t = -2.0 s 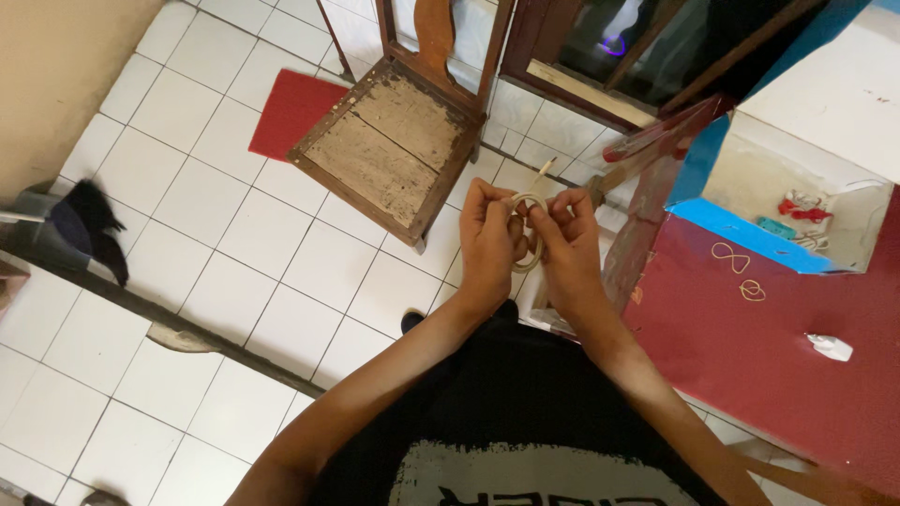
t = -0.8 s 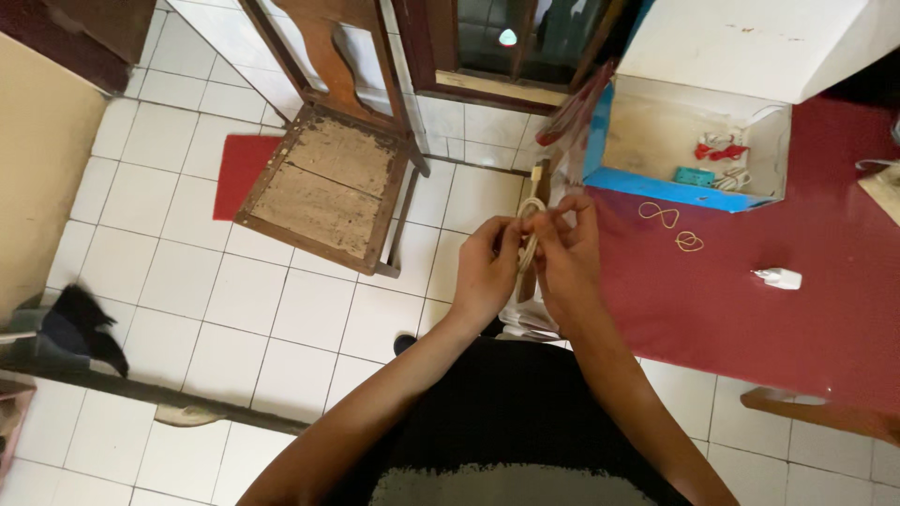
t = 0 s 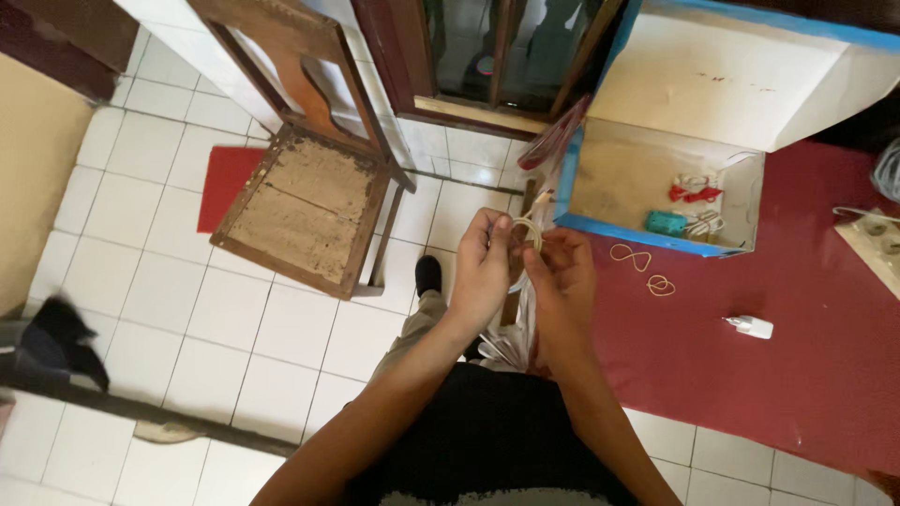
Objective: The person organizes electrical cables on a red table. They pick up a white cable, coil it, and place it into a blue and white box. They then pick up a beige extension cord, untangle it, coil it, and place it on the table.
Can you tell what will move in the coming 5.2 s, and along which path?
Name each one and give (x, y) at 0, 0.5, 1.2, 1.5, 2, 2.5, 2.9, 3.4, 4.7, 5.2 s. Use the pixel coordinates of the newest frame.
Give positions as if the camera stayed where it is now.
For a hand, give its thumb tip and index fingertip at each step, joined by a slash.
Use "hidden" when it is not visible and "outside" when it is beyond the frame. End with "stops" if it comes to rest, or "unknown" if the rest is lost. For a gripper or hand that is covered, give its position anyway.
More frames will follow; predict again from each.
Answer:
small coiled white cable: (526, 239) (498, 199) (502, 154) (530, 147) (548, 102) (527, 63) (535, 106) (601, 67) stops
white charger plug: (752, 326) (752, 326) (752, 326) (752, 326) (752, 326) (752, 326) (752, 326) (752, 326) (752, 326) (645, 238)
left hand: (504, 218)/(515, 232) (499, 183)/(505, 195) (510, 147)/(517, 158) (525, 162)/(529, 169) (539, 118)/(540, 131) (507, 70)/(512, 66) (504, 96)/(509, 90) (500, 111)/(512, 100) (532, 116)/(537, 106) (523, 124)/(535, 118)
right hand: (527, 255)/(549, 231) (533, 198)/(541, 184) (540, 146)/(547, 147) (568, 145)/(575, 151) (566, 128)/(570, 125) (519, 114)/(517, 120) (533, 136)/(550, 144) (555, 173)/(563, 177) (624, 212)/(635, 221) (640, 220)/(665, 224)

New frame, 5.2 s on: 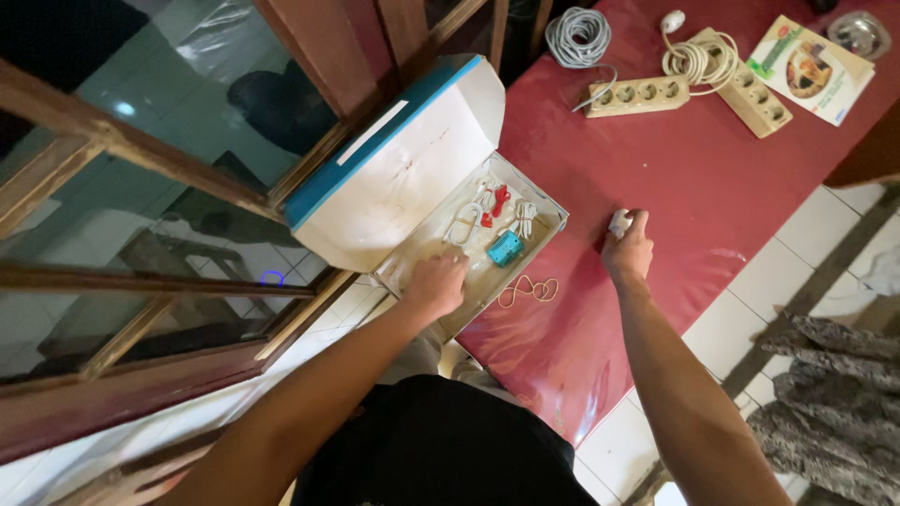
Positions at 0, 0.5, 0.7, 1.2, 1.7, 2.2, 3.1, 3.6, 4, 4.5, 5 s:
white charger plug: (620, 224) (572, 289) (525, 277) (511, 263) (515, 249) outside stops
left hand: (459, 283)/(460, 266) (468, 262)/(475, 251) (469, 265)/(475, 255) (485, 283)/(488, 249) (495, 302)/(492, 254) (558, 322)/(569, 284) (802, 450)/(829, 408) outside outside outside outside
right hand: (611, 232)/(632, 217) (589, 299)/(595, 293) (539, 281)/(547, 267) (506, 267)/(519, 271) (516, 256)/(526, 261) (620, 346)/(626, 340) outside outside outside outside outside

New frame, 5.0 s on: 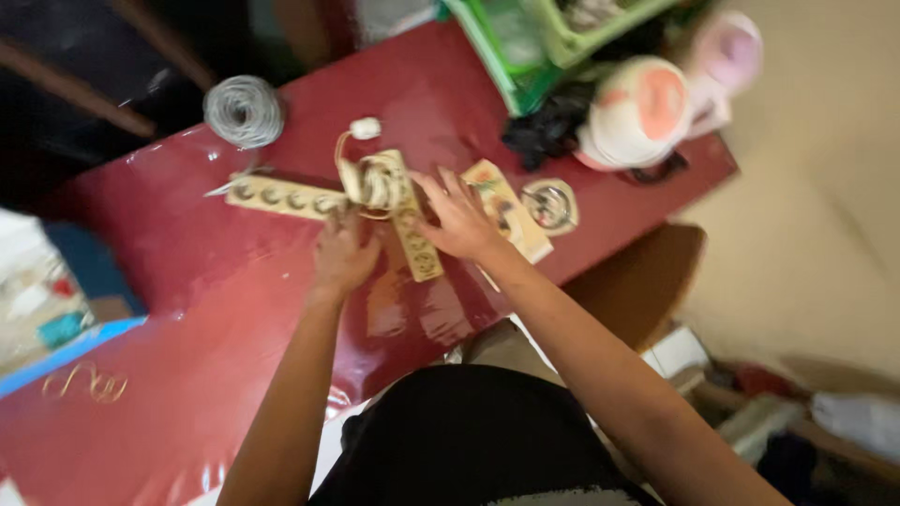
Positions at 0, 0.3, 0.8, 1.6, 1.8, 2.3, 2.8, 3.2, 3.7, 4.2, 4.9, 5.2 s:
beige extension cord with four-socket strip: (371, 186) (371, 186) (463, 184) (421, 249) (443, 284) (463, 303) (504, 309) (548, 377) (479, 419) (472, 374) (477, 348) (494, 314)
left hand: (381, 229)/(355, 195) (420, 248)/(395, 226) (484, 203)/(442, 199) (406, 265)/(401, 247) (422, 295)/(420, 273) (436, 321)/(427, 314) (447, 380)/(433, 378) (538, 350)/(525, 337) (424, 433)/(427, 423) (443, 387)/(444, 380) (430, 386)/(442, 384) outside/(388, 493)
right hand: (414, 219)/(415, 165) (425, 215)/(408, 154) (469, 207)/(462, 178) (494, 216)/(478, 187) (487, 267)/(447, 218) (491, 282)/(497, 278) (528, 261)/(514, 239) (558, 328)/(539, 323) (548, 275)/(534, 272) (517, 297)/(504, 290) (467, 300)/(467, 282) (475, 227)/(475, 219)

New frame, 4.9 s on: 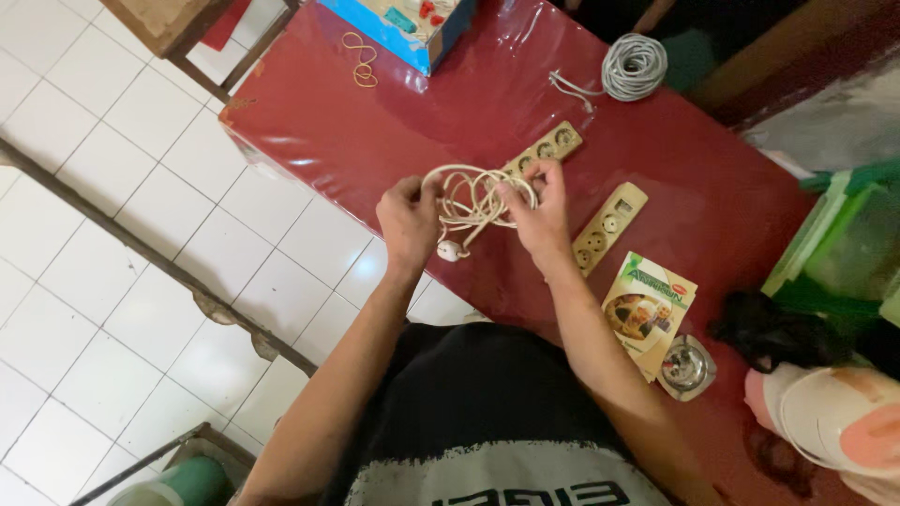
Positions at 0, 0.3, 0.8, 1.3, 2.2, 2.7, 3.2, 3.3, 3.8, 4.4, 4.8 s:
beige extension cord with four-socket strip: (475, 201) (509, 207) (444, 239) (440, 238) (457, 237) (468, 231) (453, 227) (463, 230) (455, 221) (441, 273) (339, 268)
left hand: (429, 171)/(431, 190) (298, 181)/(324, 188) (383, 224)/(395, 221) (303, 233)/(302, 227) (354, 227)/(354, 226) (466, 286)/(479, 281) (392, 232)/(403, 237) (355, 231)/(370, 233) (312, 252)/(321, 251) (414, 267)/(414, 256) (239, 298)/(245, 288)
right hand: (507, 187)/(523, 178) (572, 168)/(578, 166) (447, 244)/(451, 203) (450, 227)/(448, 227) (492, 182)/(504, 213) (457, 197)/(460, 195) (451, 274)/(457, 249) (463, 269)/(466, 239) (464, 257)/(470, 216) (445, 265)/(446, 240) (504, 187)/(500, 195)

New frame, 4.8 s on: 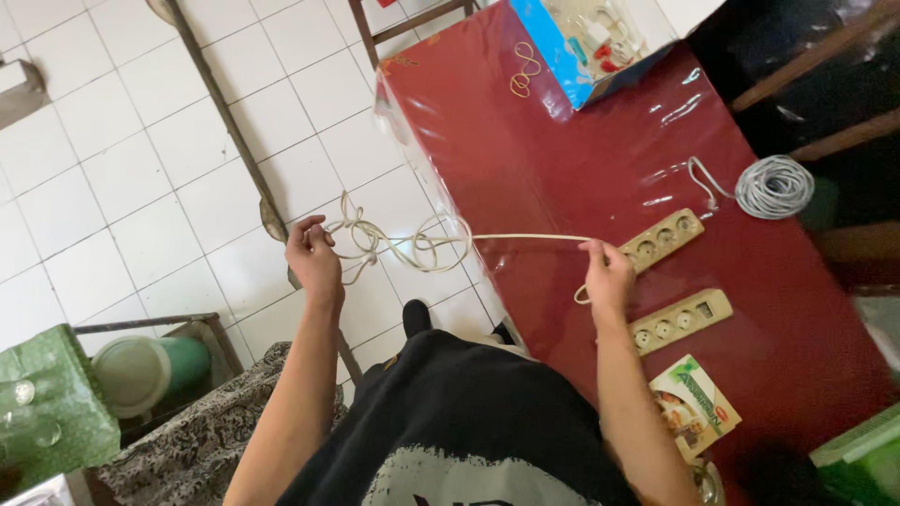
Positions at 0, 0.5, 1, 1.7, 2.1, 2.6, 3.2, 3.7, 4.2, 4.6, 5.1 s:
beige extension cord with four-socket strip: (415, 242) (443, 264) (484, 246) (421, 262) (404, 262) (390, 279) (396, 274) (404, 267) (380, 266) (385, 271) (401, 268)
left hand: (317, 226)/(326, 219) (424, 240)/(438, 237) (326, 269)/(340, 257) (353, 245)/(370, 244) (396, 249)/(400, 263) (375, 281)/(381, 288) (316, 266)/(325, 276) (368, 260)/(381, 255) (224, 235)/(240, 227) (360, 272)/(370, 281) (364, 250)/(390, 270)
right hand: (594, 240)/(585, 245) (431, 282)/(430, 263) (490, 221)/(490, 229) (427, 265)/(434, 276) (419, 289)/(411, 267) (404, 267)/(408, 260) (444, 242)/(449, 254) (468, 231)/(461, 242) (483, 237)/(473, 245) (439, 247)/(430, 251) (408, 270)/(416, 256)

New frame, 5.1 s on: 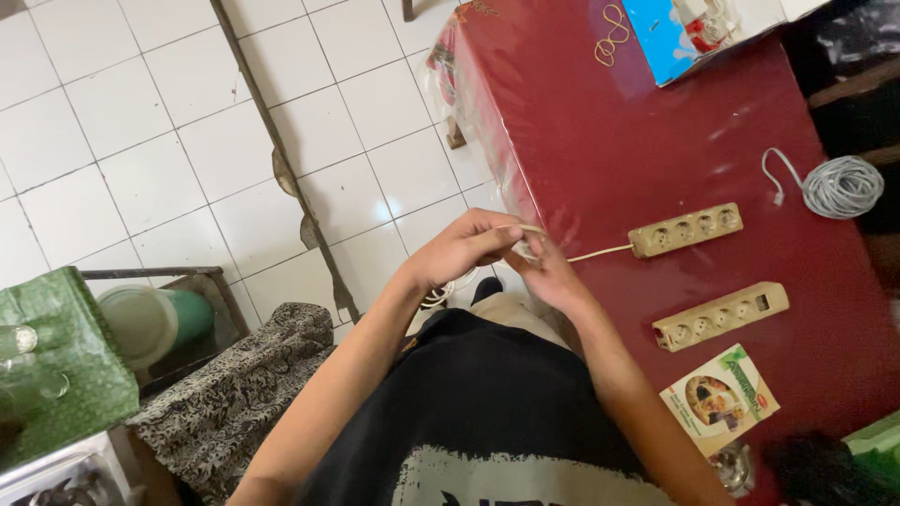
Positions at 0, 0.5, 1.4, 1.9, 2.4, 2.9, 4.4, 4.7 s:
beige extension cord with four-socket strip: (520, 247) (526, 244) (508, 254) (515, 285) (519, 294) (530, 288) (542, 288) (551, 271)
left hand: (518, 228)/(536, 250) (483, 240)/(502, 249) (443, 220)/(466, 235) (327, 185)/(350, 189) (516, 276)/(491, 247) (499, 259)/(502, 254) (437, 253)/(437, 242) (392, 270)/(388, 259)
right hand: (509, 249)/(512, 235) (551, 220)/(549, 235) (541, 214)/(558, 181) (505, 287)/(516, 286) (490, 250)/(496, 265) (529, 253)/(500, 260) (547, 260)/(537, 273) (581, 237)/(576, 262)

